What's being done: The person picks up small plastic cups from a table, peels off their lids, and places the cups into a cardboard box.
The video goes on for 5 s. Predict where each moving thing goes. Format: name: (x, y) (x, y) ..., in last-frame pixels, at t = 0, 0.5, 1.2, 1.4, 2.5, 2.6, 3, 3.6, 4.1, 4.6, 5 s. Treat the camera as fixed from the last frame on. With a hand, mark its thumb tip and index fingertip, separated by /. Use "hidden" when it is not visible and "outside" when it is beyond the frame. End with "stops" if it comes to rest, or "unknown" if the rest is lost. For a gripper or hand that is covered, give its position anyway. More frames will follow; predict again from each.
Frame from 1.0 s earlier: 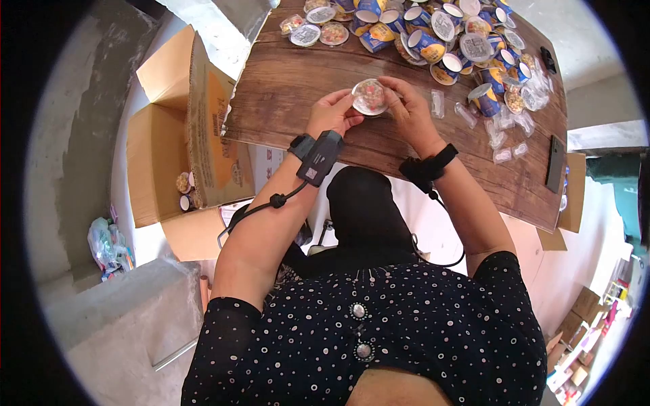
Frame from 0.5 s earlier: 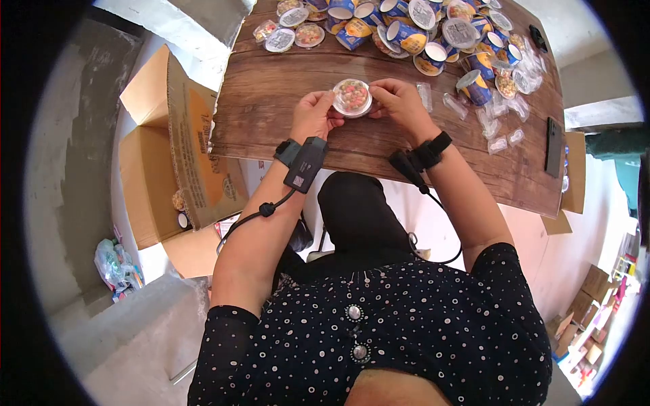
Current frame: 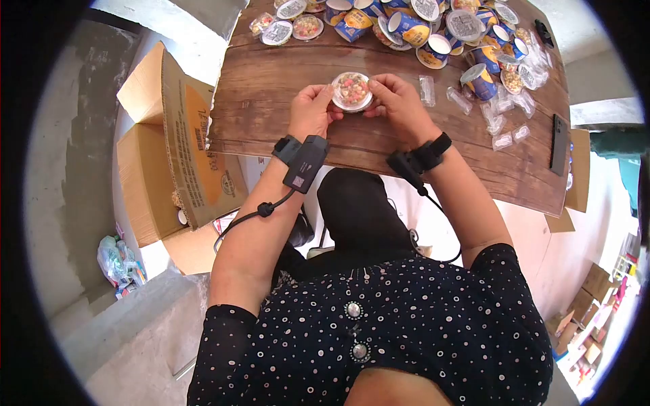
snack cup with clear lid of colorful cereal: (351, 91) (352, 91) (350, 91) (349, 91) (153, 223) (136, 226) (161, 202) (184, 175) (194, 177) (205, 183) (206, 184)
left hand: (330, 85)/(333, 89) (330, 84)/(337, 84) (337, 98)/(333, 80) (335, 97)/(335, 79) (142, 234)/(151, 207) (128, 235)/(137, 212) (149, 205)/(159, 193) (178, 178)/(183, 161) (189, 181)/(198, 164) (196, 178)/(204, 166) (197, 172)/(204, 164)
right hand: (371, 82)/(365, 84) (371, 83)/(363, 81) (369, 87)/(358, 77) (369, 88)/(359, 76) (162, 222)/(162, 196) (165, 218)/(161, 195) (255, 212)/(250, 206) (259, 215)/(259, 210) stops

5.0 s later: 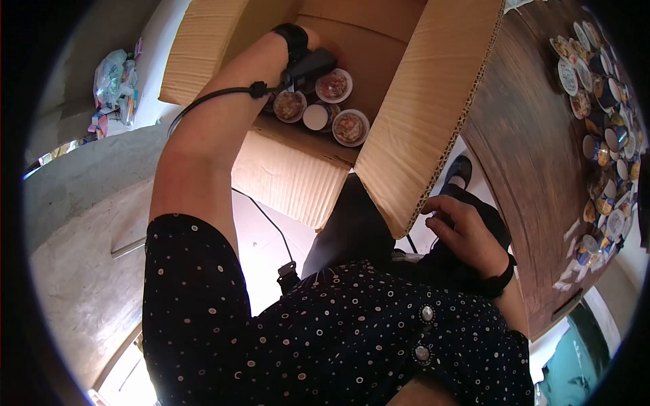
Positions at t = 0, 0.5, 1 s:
left hand: (340, 65)/(346, 59) (343, 75)/(353, 65) (344, 89)/(350, 84)

